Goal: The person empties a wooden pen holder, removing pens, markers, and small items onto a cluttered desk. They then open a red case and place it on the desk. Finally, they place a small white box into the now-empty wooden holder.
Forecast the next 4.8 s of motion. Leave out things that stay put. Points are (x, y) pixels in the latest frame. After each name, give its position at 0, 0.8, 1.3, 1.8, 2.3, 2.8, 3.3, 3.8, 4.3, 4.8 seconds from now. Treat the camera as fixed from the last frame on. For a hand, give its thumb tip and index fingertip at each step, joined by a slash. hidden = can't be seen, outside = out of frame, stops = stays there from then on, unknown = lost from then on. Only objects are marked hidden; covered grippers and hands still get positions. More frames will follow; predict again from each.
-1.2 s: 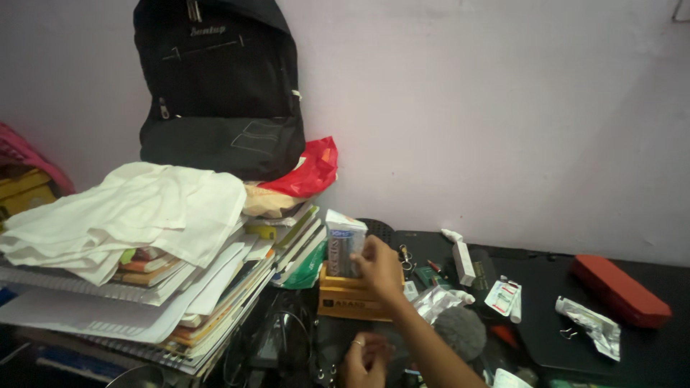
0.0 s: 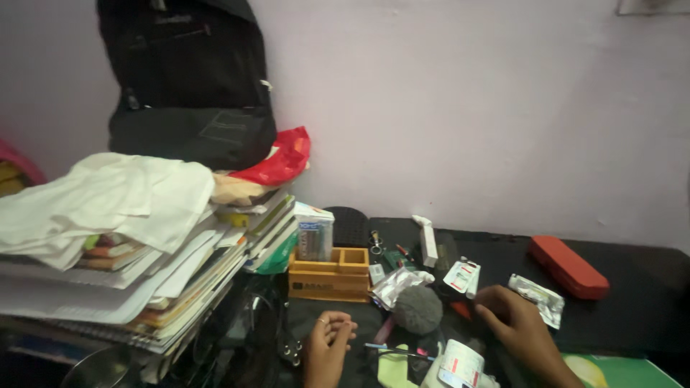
thin blue paintbrush: hidden hidden hidden hidden (496, 353) (458, 220) (362, 214) (351, 220) (340, 223) (338, 223)
plastic packet with white label: (460, 364) (460, 364) (455, 381) (461, 384) stops
left hand: (347, 328)/(345, 321) (386, 325)/(382, 314) (368, 313)/(363, 306) stops
right hand: (480, 311)/(479, 304) (477, 315)/(477, 314) (445, 351)/(434, 341) (442, 343)/(442, 339) (481, 334)/(477, 340) (444, 256)/(443, 246) (354, 236)/(360, 233) (347, 255)/(355, 245) (343, 248)/(347, 241) (346, 257)/(348, 247)

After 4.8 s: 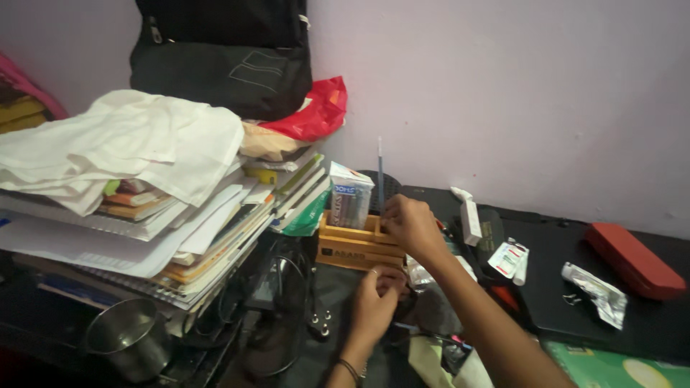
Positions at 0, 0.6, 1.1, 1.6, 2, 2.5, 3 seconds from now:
black highlighter with pink cap: hidden hidden (464, 291) (491, 287) (471, 212) (425, 210) (416, 208)
right hand: (386, 221)/(388, 210) (481, 305)/(483, 295) (475, 307)/(478, 286) (490, 280)/(494, 273) (469, 209)/(479, 205) (411, 204)/(423, 210) (418, 207)/(423, 196)

